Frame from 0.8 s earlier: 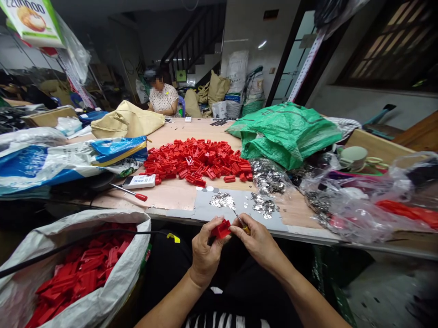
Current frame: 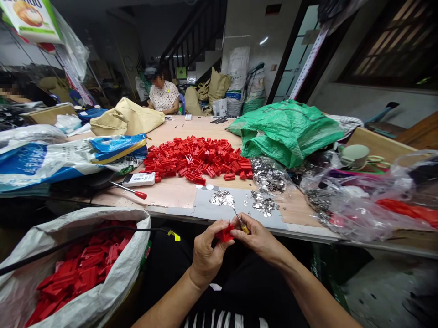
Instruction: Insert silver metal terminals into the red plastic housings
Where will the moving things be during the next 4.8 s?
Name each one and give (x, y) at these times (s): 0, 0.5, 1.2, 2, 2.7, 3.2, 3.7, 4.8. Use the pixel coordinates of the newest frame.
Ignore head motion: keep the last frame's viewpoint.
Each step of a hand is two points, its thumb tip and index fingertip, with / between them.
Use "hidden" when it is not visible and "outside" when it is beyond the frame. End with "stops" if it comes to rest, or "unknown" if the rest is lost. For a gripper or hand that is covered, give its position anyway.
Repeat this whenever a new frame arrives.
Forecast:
red plastic housing: (225, 234) (226, 237) (210, 204) (200, 185) (203, 189) (205, 190) (205, 189) (202, 197)
small yellow-handled screwdriver: (242, 224) (243, 230) (244, 209) (243, 204) (215, 194) (215, 195) (219, 191) (214, 205)
left hand: (230, 240)/(229, 224) (233, 243)/(231, 228) (213, 206)/(209, 196) (198, 183)/(198, 176) (201, 186)/(203, 179) (205, 189)/(206, 181) (205, 192)/(203, 179) (206, 204)/(210, 193)
right hand: (229, 228)/(234, 228) (233, 234)/(234, 232) (237, 211)/(237, 211) (236, 203)/(239, 207) (210, 193)/(206, 194) (209, 198)/(207, 197) (209, 194)/(214, 194) (214, 205)/(209, 204)

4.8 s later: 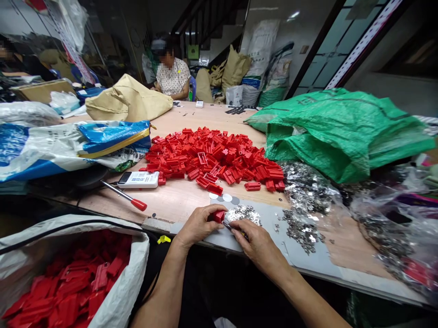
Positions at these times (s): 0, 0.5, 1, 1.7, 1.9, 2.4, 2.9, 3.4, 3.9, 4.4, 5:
red plastic housing: (218, 216) (219, 217) (218, 218) (228, 228) (226, 225) (215, 217) hidden hidden hidden hidden hidden
red plastic housing: (215, 190) (215, 190) (215, 190) (215, 190) (215, 190) (215, 190) (215, 190) (214, 187) (216, 211) (220, 212) (223, 216)
small yellow-handled screwdriver: (234, 229) (231, 229) (230, 226) (240, 235) (237, 232) hidden hidden hidden (237, 220) (245, 219) (255, 218)
left hand: (223, 226)/(229, 211) (224, 226)/(229, 212) (224, 227)/(226, 214) (223, 216)/(225, 223) (219, 214)/(225, 219) (206, 208)/(215, 209) (197, 201)/(216, 199) (196, 200)/(199, 199) (216, 208)/(211, 199) (221, 214)/(211, 204) (228, 221)/(222, 206)
right hand: (235, 229)/(227, 225) (234, 230)/(227, 228) (232, 229)/(225, 226) (239, 235)/(230, 215) (235, 230)/(227, 216) (220, 219)/(216, 213) (129, 231)/(117, 211) (220, 194)/(215, 190) (227, 219)/(222, 206) (284, 229)/(278, 229) (245, 217)/(246, 220)

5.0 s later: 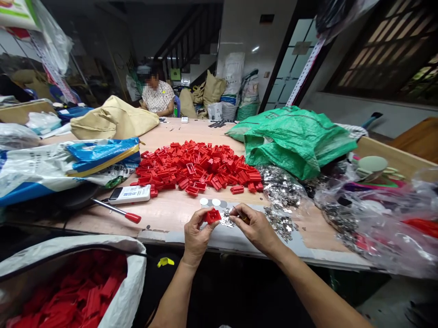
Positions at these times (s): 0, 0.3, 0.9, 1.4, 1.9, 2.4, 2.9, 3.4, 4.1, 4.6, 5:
red plastic housing: (213, 217) (214, 218) (215, 218) (218, 221) (217, 222) (226, 232) (200, 211) (204, 214) (208, 213) (211, 217) (214, 220)
small yellow-handled screwdriver: (240, 215) (227, 217) (237, 212) (233, 215) (231, 216) (241, 231) hidden hidden (232, 216) (231, 210) (231, 214)
left hand: (218, 221)/(212, 209) (220, 225)/(215, 210) (220, 224)/(215, 211) (223, 226)/(220, 214) (224, 228)/(219, 216) (231, 239)/(227, 224) (198, 211)/(195, 204) (203, 212)/(199, 202) (208, 215)/(203, 200) (218, 222)/(209, 211) (219, 224)/(215, 213)
right hand: (232, 215)/(233, 218) (223, 216)/(222, 220) (226, 214)/(226, 213) (222, 219)/(229, 219) (222, 221)/(229, 220) (233, 234)/(232, 232) (248, 220)/(248, 223) (240, 222)/(239, 223) (229, 217)/(229, 218) (220, 210)/(224, 215) (219, 213)/(225, 218)

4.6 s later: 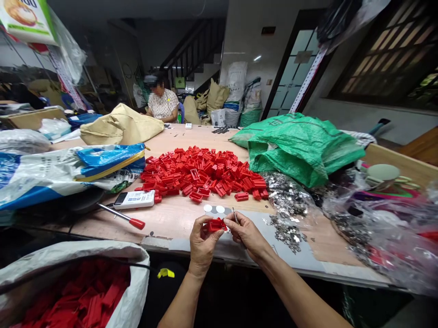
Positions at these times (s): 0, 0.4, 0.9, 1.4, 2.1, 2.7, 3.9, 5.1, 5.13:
red plastic housing: (216, 225) (218, 227) (217, 225) (222, 230) (217, 238) (219, 237) (219, 242) (236, 262) (235, 262)
small yellow-handled screwdriver: (235, 218) (236, 222) (240, 219) (239, 231) (232, 247) (232, 249) (242, 258) (254, 265) (253, 270)
left hand: (223, 230)/(213, 219) (223, 232)/(220, 220) (221, 229)/(214, 213) (221, 237)/(216, 218) (223, 246)/(227, 233) (223, 247)/(229, 231) (227, 249)/(222, 234) (227, 247)/(236, 250) (226, 246)/(235, 249)
right hand: (224, 218)/(228, 223) (223, 221)/(229, 226) (227, 220)/(232, 224) (223, 237)/(232, 231) (233, 248)/(231, 250) (234, 249)/(228, 251) (244, 258)/(235, 245) (253, 268)/(237, 251) (252, 270)/(237, 250)

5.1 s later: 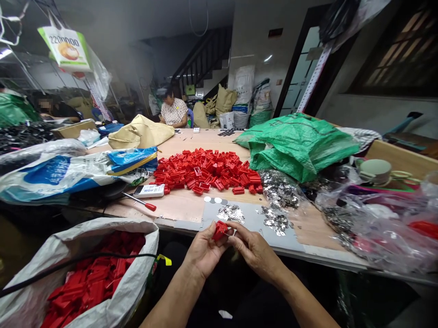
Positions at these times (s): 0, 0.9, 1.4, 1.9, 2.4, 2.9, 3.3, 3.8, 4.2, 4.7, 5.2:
red plastic housing: (220, 231) (214, 230) (214, 231) (158, 221) hidden hidden hidden hidden hidden hidden hidden
red plastic housing: (198, 190) (198, 190) (198, 190) (198, 190) (198, 190) (194, 196) (197, 212) (214, 261) (218, 244) (226, 211) (220, 211)
red plastic housing: hidden hidden hidden hidden hidden (197, 191) (198, 205) stops
small yellow-handled screwdriver: (232, 236) (225, 234) hidden hidden hidden hidden hidden hidden hidden hidden (263, 212)
left hand: (216, 222)/(222, 223) (210, 221)/(217, 222) (210, 222)/(215, 224) (192, 220)/(204, 219) (191, 226)/(198, 227) (194, 227)/(200, 227) (195, 227)/(203, 227) (214, 244)/(222, 249) (213, 239)/(218, 233) (227, 214)/(223, 204) (222, 215)/(218, 206)
right hand: (230, 234)/(222, 223) (224, 235)/(217, 222) (221, 227)/(217, 227) (163, 229)/(163, 219) (196, 203)/(191, 194) (199, 199)/(197, 198) (207, 215)/(202, 215) (222, 254)/(212, 258) (268, 233)/(265, 233) (261, 213)/(262, 214) (261, 212)/(261, 213)

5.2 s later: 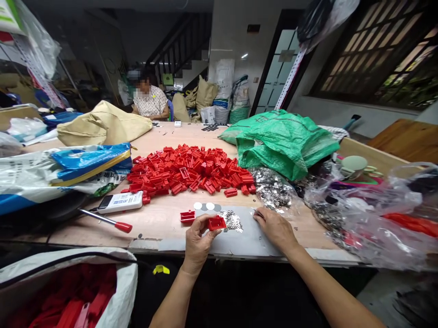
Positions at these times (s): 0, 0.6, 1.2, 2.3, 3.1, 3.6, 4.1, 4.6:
red plastic housing: (216, 223) (215, 229) (216, 229) (218, 230) (233, 248) (217, 230) stops
small yellow-handled screwdriver: (259, 215) (232, 226) (233, 227) (239, 220) (249, 241) (255, 227) (246, 224) (249, 225)
left hand: (219, 229)/(213, 216) (220, 235)/(217, 220) (219, 234)/(215, 220) (220, 235)/(216, 221) (237, 254)/(234, 240) (218, 234)/(213, 221) (216, 231)/(212, 217) (215, 230)/(212, 216)
right hand: (257, 215)/(256, 216) (226, 226)/(223, 226) (227, 226)/(227, 228) (227, 222)/(231, 225) (240, 247)/(242, 244) (246, 229)/(246, 229) (241, 226)/(243, 231) (243, 227)/(245, 230)

